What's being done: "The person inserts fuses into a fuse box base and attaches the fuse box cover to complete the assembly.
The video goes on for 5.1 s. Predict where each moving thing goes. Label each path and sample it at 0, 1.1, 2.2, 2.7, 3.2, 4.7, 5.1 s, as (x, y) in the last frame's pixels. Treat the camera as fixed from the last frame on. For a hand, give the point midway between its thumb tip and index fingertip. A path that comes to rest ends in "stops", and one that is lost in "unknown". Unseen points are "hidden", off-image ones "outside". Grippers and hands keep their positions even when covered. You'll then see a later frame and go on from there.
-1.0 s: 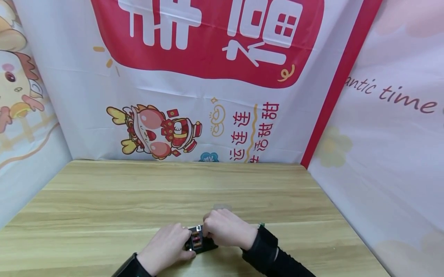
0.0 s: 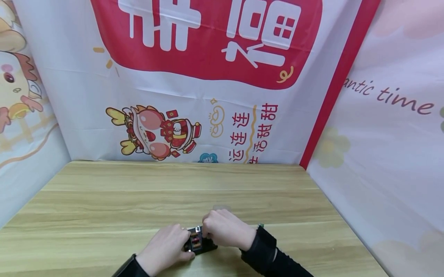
right hand: (205, 234) (205, 234) (207, 235) (206, 234) (206, 233) (229, 214) (231, 211)

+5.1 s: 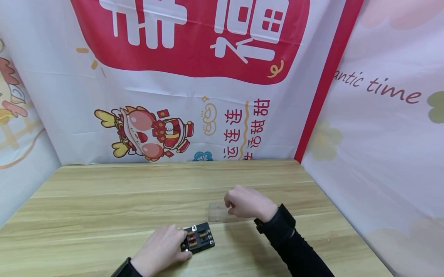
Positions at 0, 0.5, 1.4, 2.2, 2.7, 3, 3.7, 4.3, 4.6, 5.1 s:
right hand: (226, 209) (227, 209) (244, 208) (259, 218) (259, 220) (254, 222) (253, 222) (253, 222) (254, 220) (253, 216)

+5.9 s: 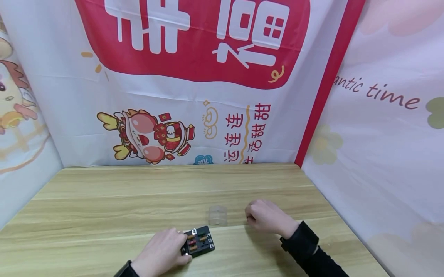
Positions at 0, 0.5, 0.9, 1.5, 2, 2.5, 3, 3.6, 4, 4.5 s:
green blade fuse: hidden (242, 219) (239, 220) (232, 223) (225, 225) (216, 229) (210, 230) (203, 236) hidden hidden
right hand: (249, 218) (241, 218) (237, 219) (230, 223) (223, 225) (214, 228) (208, 230) (202, 236) (202, 240) (203, 243)

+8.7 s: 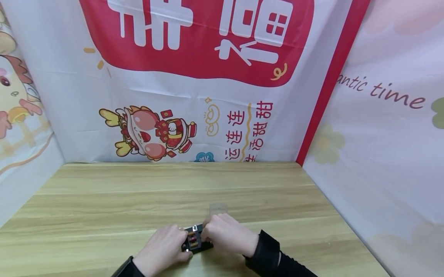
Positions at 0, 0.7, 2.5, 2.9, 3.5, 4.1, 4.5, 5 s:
right hand: (205, 238) (202, 239) (219, 211) (219, 212) (219, 212) (218, 212) (218, 210) (217, 207)

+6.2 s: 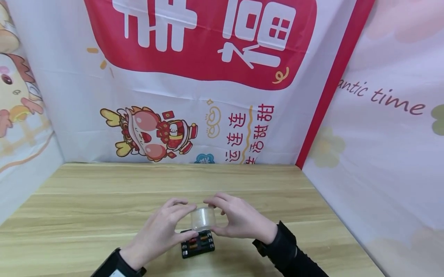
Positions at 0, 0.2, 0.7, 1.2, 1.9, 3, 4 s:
clear plastic fuse box cover: (203, 219) (201, 220) (200, 222) (200, 229) (199, 235) (198, 238) (199, 241)
left hand: (195, 220) (194, 221) (194, 224) (194, 230) (191, 238) (190, 243) (190, 246)
right hand: (204, 217) (203, 217) (203, 221) (204, 229) (201, 235) (201, 238) (201, 239)

